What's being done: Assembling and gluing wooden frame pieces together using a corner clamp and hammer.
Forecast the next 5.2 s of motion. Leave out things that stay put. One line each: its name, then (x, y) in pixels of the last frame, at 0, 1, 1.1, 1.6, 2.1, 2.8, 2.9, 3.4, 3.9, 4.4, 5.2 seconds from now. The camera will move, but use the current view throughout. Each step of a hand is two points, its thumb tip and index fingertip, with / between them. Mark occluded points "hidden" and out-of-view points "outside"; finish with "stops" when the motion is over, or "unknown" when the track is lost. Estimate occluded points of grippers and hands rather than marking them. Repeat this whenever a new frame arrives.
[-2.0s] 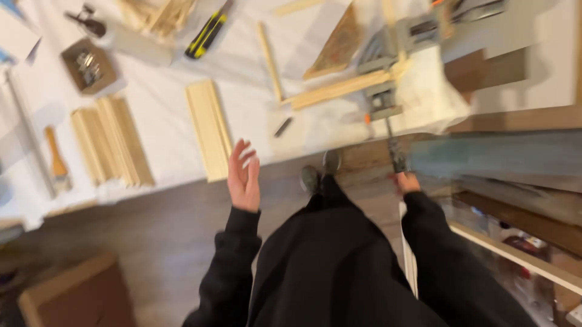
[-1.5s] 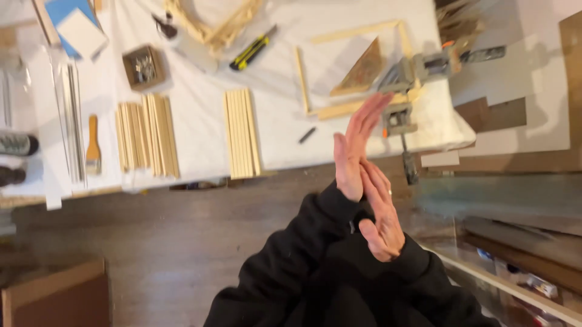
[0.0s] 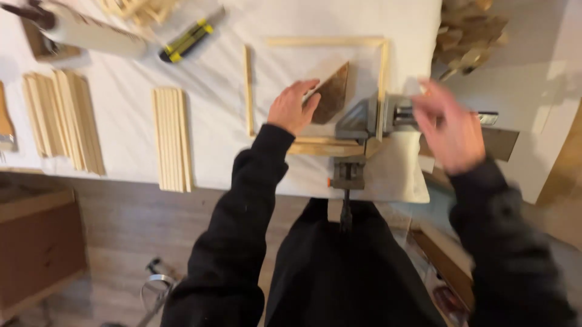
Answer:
triangular rusty metal plate: (331, 94) (359, 109) (360, 110) (359, 119) (345, 127) (347, 127) (346, 128) (348, 122) (356, 116) (352, 115) (356, 118)
thick wooden spacer strip: (327, 149) (327, 149) (327, 149) (327, 149) (327, 149) (327, 149) (327, 149) (333, 149) (338, 151) (337, 150) (342, 153)
black clamp screw handle: (346, 216) (346, 216) (346, 216) (346, 216) (346, 216) (346, 216) (346, 216) (346, 216) (346, 216) (336, 220) (337, 225)
left hand: (313, 95)/(314, 83) (351, 108)/(361, 83) (350, 110)/(359, 86) (320, 152)/(319, 114) (285, 153)/(301, 135) (287, 151)/(302, 133) (287, 152)/(302, 133) (310, 159)/(331, 146) (331, 159)/(340, 149) (332, 159)/(336, 149) (334, 161)/(339, 152)
right hand: (415, 113)/(422, 89) (380, 71)/(392, 52) (381, 71)/(392, 51) (377, 119)/(367, 91) (363, 142)/(338, 106) (362, 142)/(340, 113) (358, 139)/(339, 114) (357, 130)/(346, 98) (338, 217)/(351, 206) (343, 213)/(330, 208) (340, 227)/(332, 229)

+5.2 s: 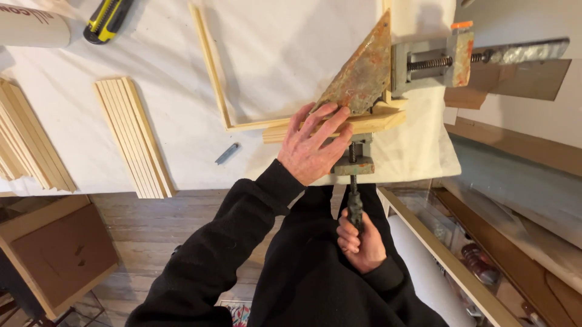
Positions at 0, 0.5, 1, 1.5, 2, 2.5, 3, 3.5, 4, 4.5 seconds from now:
triangular rusty metal plate: (364, 76) (363, 76) (365, 75) (383, 51) (375, 47) (367, 49) stops
thick wooden spacer strip: (350, 125) (350, 125) (352, 124) (312, 111) stops
black clamp screw handle: (355, 209) (352, 211) (355, 208) (359, 193) stops
worn black and silver clamp screw handle: (527, 52) (527, 52) (527, 52) hidden hidden hidden (532, 33) (548, 18) (535, 24) (557, 17)
left hand: (341, 138)/(347, 127) (343, 138)/(348, 125) (345, 137)/(349, 124) (390, 133)/(401, 87) (388, 119)/(399, 80) (384, 120)/(397, 79) (385, 119)/(397, 76) (385, 123)/(398, 76) stops
right hand: (359, 211)/(350, 214) (362, 205)/(340, 205) (371, 205)/(342, 206) outside outside outside (528, 37)/(524, 34) (530, 51)/(535, 19) (529, 44)/(524, 21) (535, 42)/(523, 22)

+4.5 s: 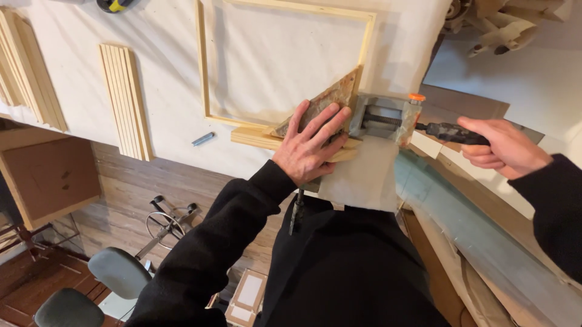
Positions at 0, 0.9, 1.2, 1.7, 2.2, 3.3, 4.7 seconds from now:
triangular rusty metal plate: (329, 102) (324, 99) (321, 98) (339, 87) (332, 80) (314, 95) (314, 95)
L-shaped wooden frame half: (207, 116) (207, 116) (207, 116) (207, 116) (207, 116) (195, 83) (205, 73)
thick wooden spacer strip: (271, 142) (271, 142) (271, 142) (271, 142) (271, 142) (290, 133) (280, 133)
worn black and silver clamp screw handle: (459, 134) (446, 128) (436, 130) (424, 124) (424, 124) hidden hidden
left hand: (329, 167)/(343, 136) (325, 166)/(338, 137) (321, 168)/(335, 137) (325, 149)/(341, 123) (323, 148)/(337, 122) (245, 116)/(261, 109) (242, 114)/(262, 109)
right hand: (457, 141)/(455, 121) (428, 132)/(448, 124) (429, 130)/(448, 136) (333, 209)/(327, 200) (301, 204)/(305, 205) (281, 149)/(330, 139) (287, 149)/(318, 139)

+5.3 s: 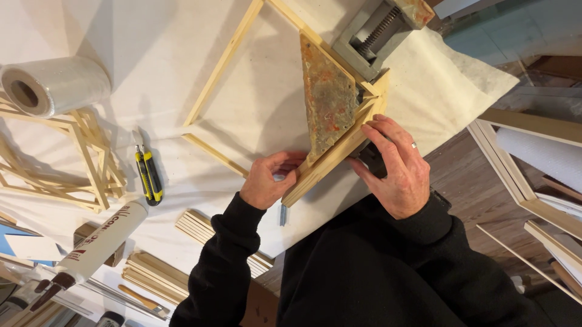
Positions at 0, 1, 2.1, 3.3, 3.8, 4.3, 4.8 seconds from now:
right hand: (352, 160)/(366, 126) (347, 163)/(359, 128) (353, 159)/(367, 131) (370, 101)/(381, 100) (387, 93)/(386, 88) (384, 103)/(389, 98) (428, 118)/(424, 116)

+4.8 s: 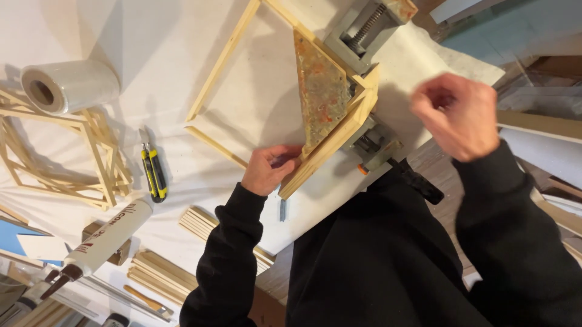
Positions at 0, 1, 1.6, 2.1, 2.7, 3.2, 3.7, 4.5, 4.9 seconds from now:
L-shaped wooden frame half: (246, 166) (244, 173) (259, 163) (285, 183) stops
thick wooden spacer strip: (329, 147) (327, 151) (339, 140) (335, 150) stops
black clamp screw handle: (422, 184) (419, 184) (418, 183) (418, 183) (434, 167) (428, 152) (436, 177) stops
small strip of metal nails: (283, 210) (283, 210) (283, 210) (283, 210) (283, 210) (283, 210) (283, 210) (298, 223) (324, 259)
left hand: (294, 161)/(301, 148) (293, 168)/(298, 154) (305, 153)/(308, 142) (411, 194)/(390, 189) (440, 150)/(449, 162) (433, 141)/(435, 147) (379, 204)/(359, 211) (305, 220)/(297, 216) (336, 245)/(334, 232)
right hand: (427, 98)/(422, 97) (434, 180)/(413, 184) (416, 103)/(432, 104) (380, 84)/(402, 82) outside outside (449, 48)/(425, 30) (361, 230)/(345, 223) (338, 252)/(325, 252)

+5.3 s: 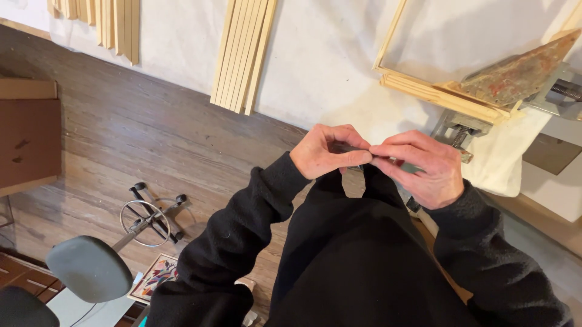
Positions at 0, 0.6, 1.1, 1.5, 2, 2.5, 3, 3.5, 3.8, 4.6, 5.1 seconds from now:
small strip of metal nails: (359, 153) (370, 162) (337, 97) (333, 94) stops
wooden-handled hammer: hidden hidden hidden hidden hidden hidden outside (552, 166) (551, 164) (569, 171) outside
left hand: (366, 155)/(369, 153) (371, 169)/(377, 166) (338, 103)/(338, 93) (471, 168)/(477, 152) (527, 143)/(544, 134) (522, 120)/(531, 116) (522, 120)/(525, 120) (518, 116)/(522, 115) (516, 118)/(521, 115) (515, 117)/(519, 115) (495, 120)/(555, 62)
right hand: (377, 162)/(375, 146) (385, 173)/(390, 160) (438, 154)/(432, 160) (496, 182)/(496, 172) outside outside outside/(580, 202) (564, 224)/(564, 203) (562, 222)/(564, 201) (574, 232)/(576, 211) outside

